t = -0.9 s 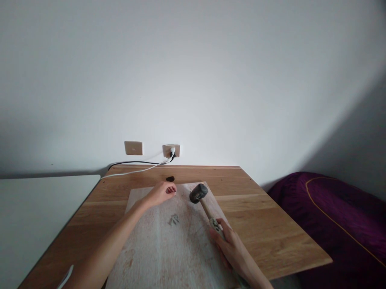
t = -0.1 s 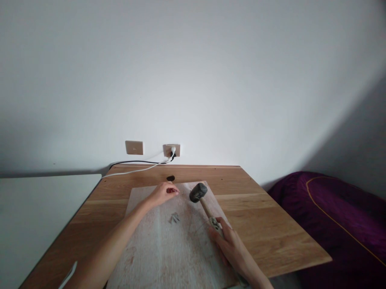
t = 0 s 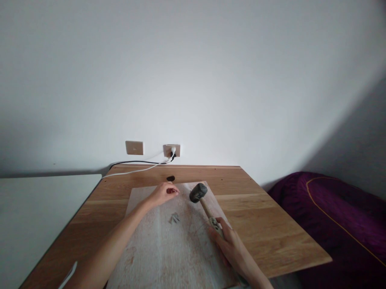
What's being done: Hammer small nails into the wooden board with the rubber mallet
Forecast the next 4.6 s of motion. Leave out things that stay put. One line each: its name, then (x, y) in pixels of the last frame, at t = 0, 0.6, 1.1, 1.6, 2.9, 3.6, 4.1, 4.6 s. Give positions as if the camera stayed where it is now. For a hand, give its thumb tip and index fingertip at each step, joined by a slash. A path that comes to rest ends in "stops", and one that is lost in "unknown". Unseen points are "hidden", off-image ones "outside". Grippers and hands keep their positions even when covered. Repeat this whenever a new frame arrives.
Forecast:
rubber mallet with wooden handle: (206, 209) (206, 209) (206, 209) (191, 197) (188, 200) (196, 201) (194, 200) (195, 207)
left hand: (178, 193)/(179, 194) (178, 193)/(176, 194) (178, 195)/(176, 193) (179, 200)/(178, 185) (178, 199)/(177, 190) (176, 197)/(177, 192) stops

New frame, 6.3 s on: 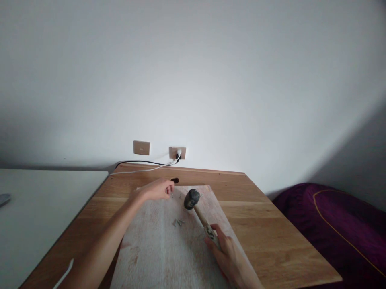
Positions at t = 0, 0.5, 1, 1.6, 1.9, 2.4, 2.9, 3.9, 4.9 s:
left hand: (167, 196)/(172, 196) (170, 194)/(173, 195) (172, 195)/(173, 195) (171, 195)/(172, 196) (171, 195)/(172, 196) (173, 195)/(172, 196) (175, 196)/(172, 196) (174, 196)/(174, 197) (175, 200)/(175, 195)

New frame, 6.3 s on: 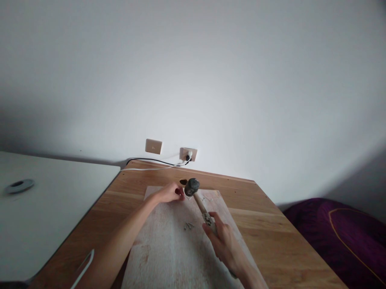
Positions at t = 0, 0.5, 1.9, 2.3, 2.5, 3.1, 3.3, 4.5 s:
rubber mallet with wooden handle: (200, 203) (197, 205) (195, 204) (207, 211) (210, 218) (210, 218) (210, 218) hidden
left hand: (183, 199)/(182, 199) (184, 202)/(183, 196) (184, 204)/(184, 194) (184, 206)/(183, 194) (186, 212)/(183, 206) (190, 229)/(192, 225) (191, 229)/(193, 226) (192, 223)/(188, 217)
right hand: (205, 221)/(203, 219) (203, 222)/(202, 218) (201, 223)/(200, 219) (212, 231)/(212, 227) (217, 239)/(217, 233) (219, 241)/(216, 232) (220, 241)/(217, 232) unknown

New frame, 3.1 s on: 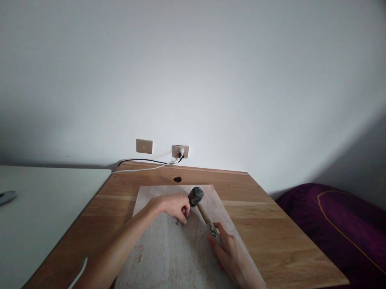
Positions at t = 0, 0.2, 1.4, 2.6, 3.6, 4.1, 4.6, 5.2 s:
small metal nail: hidden hidden (186, 215) (172, 187) (174, 190) stops
left hand: (184, 225)/(185, 221) (184, 226)/(186, 222) (185, 219)/(181, 213) (171, 194)/(170, 193) (173, 199)/(171, 195) (172, 198)/(171, 195) stops

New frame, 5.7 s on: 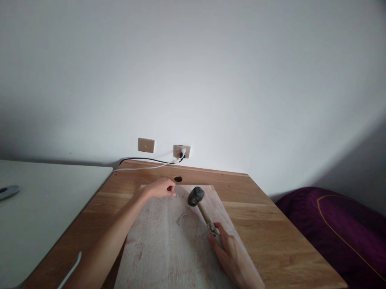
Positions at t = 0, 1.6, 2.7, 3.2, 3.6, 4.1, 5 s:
rubber mallet with wooden handle: (204, 213) (202, 212) (188, 197) (185, 199) (185, 198) (185, 202) (184, 203)
right hand: (213, 233)/(212, 225) (208, 230)/(207, 226) (191, 215)/(192, 212) (190, 217)/(190, 214) (190, 217)/(192, 212) (189, 222)/(191, 217) (188, 222)/(190, 216)

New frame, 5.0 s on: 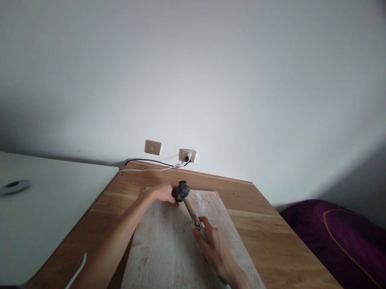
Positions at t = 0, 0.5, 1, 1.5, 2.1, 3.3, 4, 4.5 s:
rubber mallet with wooden handle: (190, 208) (192, 207) (190, 208) (192, 206) (192, 205) (189, 207) (194, 201) (189, 209)

